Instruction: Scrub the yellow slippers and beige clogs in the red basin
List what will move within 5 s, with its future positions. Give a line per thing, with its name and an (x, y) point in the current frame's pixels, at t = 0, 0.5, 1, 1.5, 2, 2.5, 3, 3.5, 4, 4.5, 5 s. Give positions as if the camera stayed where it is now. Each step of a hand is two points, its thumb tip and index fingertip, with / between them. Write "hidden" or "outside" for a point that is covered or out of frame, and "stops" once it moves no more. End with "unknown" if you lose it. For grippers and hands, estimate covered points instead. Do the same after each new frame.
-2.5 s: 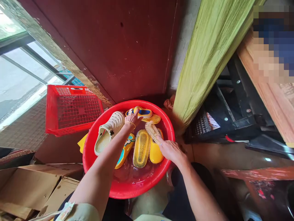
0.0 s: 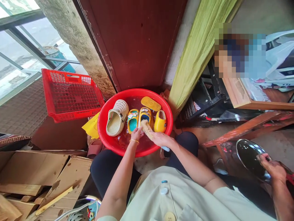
scrub brush with blue handle: (149, 131) (150, 130) (149, 128) (156, 135) (151, 135) (151, 131) (148, 125) (149, 128) (153, 135) (148, 116) (158, 116)
yellow slipper with dark blue insole: (145, 119) (144, 121) (144, 120) (144, 119) (144, 119) (144, 119) (144, 120) (146, 122) (144, 122) (139, 126) (142, 124)
left hand: (143, 126)/(141, 129) (145, 128)/(141, 131) (146, 129)/(142, 131) (143, 126)/(141, 129) (145, 129)/(142, 130) (145, 129)/(142, 129) (147, 130)/(142, 129) (146, 130)/(144, 127) (144, 129)/(142, 126) (146, 132)/(141, 128) (136, 128)/(136, 125)
right hand: (152, 138)/(149, 135) (150, 135)/(148, 133) (146, 132)/(146, 129) (159, 140)/(153, 136) (152, 143)/(151, 137) (157, 144)/(153, 134) (149, 132)/(148, 124) (152, 138)/(149, 129) (158, 144)/(155, 135) (151, 129)/(149, 120) (161, 128)/(160, 120)

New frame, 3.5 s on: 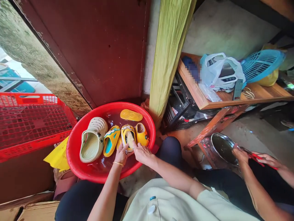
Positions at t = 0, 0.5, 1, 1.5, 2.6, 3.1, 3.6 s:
scrub brush with blue handle: (132, 142) (136, 149) (128, 130) (139, 128) (140, 117) (140, 126) (141, 119)
yellow slipper with dark blue insole: (128, 136) (126, 137) (121, 142) (124, 139) (127, 142) (104, 163) (104, 163)
left hand: (129, 145)/(127, 142) (127, 144)/(125, 141) (129, 147)/(124, 143) (117, 145)/(117, 142) (127, 147)/(124, 140) (129, 127)/(127, 129) unknown
right hand: (136, 152)/(132, 143) (143, 157)/(139, 149) (134, 143)/(131, 134) (144, 140)/(141, 131) (143, 124)/(141, 118) (144, 128)/(142, 125) (145, 124)/(143, 120)

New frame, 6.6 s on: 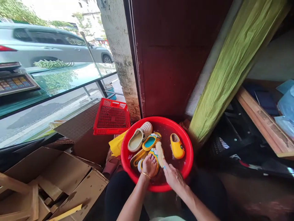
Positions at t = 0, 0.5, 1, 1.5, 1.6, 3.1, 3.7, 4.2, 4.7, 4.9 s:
scrub brush with blue handle: (161, 157) (162, 150) (167, 144) (159, 150) (164, 147) (168, 154) (162, 150) (164, 152) (171, 158) (173, 156)
yellow slipper with dark blue insole: (142, 166) (142, 166) (142, 166) (142, 166) (142, 166) hidden (158, 161) (160, 161) (158, 159) (160, 158)
yellow slipper with teal insole: (153, 160) (156, 157) (158, 155) (153, 160) (154, 157) (167, 142) stops
right hand: (166, 169)/(162, 158) (165, 165)/(163, 154) (169, 157)/(168, 147) (168, 165)/(165, 153) (167, 163)/(166, 151) (170, 162)/(169, 155) (167, 166)/(164, 154) (169, 170)/(166, 157) (176, 173)/(174, 160) (177, 169)/(176, 158)

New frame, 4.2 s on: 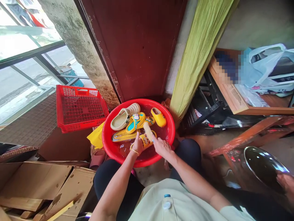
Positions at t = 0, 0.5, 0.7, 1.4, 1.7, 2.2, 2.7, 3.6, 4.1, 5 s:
scrub brush with blue handle: (149, 133) (156, 136) (158, 134) (159, 132) (151, 130) (145, 145) (149, 140) (156, 132) (151, 140) (157, 136)
yellow slipper with dark blue insole: (144, 141) (142, 140) (144, 139) (148, 136) (147, 136) (146, 135) (147, 136) (148, 138) (146, 143) (160, 134)
yellow slipper with dark blue insole: (125, 135) (125, 135) (125, 135) (125, 135) (125, 135) (125, 135) (125, 135) (125, 135) (125, 135) (131, 140)
left hand: (138, 131)/(149, 135) (146, 135)/(145, 137) (143, 144)/(141, 138) (144, 134)/(147, 137) unknown
right hand: (155, 146)/(152, 136) (161, 147)/(159, 137) (162, 144)/(161, 135) (163, 144)/(162, 135) (157, 144)/(154, 135) (153, 158)/(148, 148) unknown

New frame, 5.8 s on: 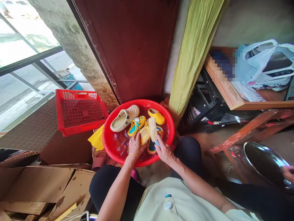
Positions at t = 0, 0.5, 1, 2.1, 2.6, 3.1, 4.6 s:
scrub brush with blue handle: (154, 132) (156, 132) (145, 142) (153, 132) (149, 139) (140, 146) (155, 133)
yellow slipper with dark blue insole: (144, 135) (149, 140) hidden (144, 141) (142, 144) (137, 144) (141, 140)
left hand: (145, 145)/(139, 133) (151, 149)/(145, 140) unknown
right hand: (157, 146)/(156, 135) (159, 143)/(159, 133) (152, 156)/(149, 145) (154, 140)/(155, 134) (150, 148)/(150, 142) (142, 160)/(142, 147) (158, 139)/(159, 133)

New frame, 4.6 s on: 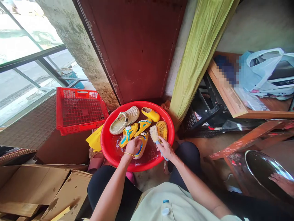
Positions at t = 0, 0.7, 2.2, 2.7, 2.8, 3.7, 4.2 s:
scrub brush with blue handle: (155, 137) (156, 136) (144, 131) (148, 126) (151, 125) (145, 128) (145, 126)
beige clog: (124, 120) (130, 121) (140, 136) (140, 135) (140, 136) (140, 131) (140, 131)
yellow slipper with dark blue insole: (141, 145) (146, 153) stops
left hand: (141, 140)/(140, 137) (127, 126)/(127, 127) (134, 136)/(134, 137) (131, 135)/(133, 137) (132, 136)/(133, 136) (138, 144)/(135, 135) (138, 146)/(135, 139)
right hand: (158, 143)/(159, 137) (159, 144)/(158, 138) (146, 144)/(147, 135) (149, 137)/(150, 130) (151, 133)/(152, 127) (148, 139)/(149, 131) (146, 137)/(148, 130)

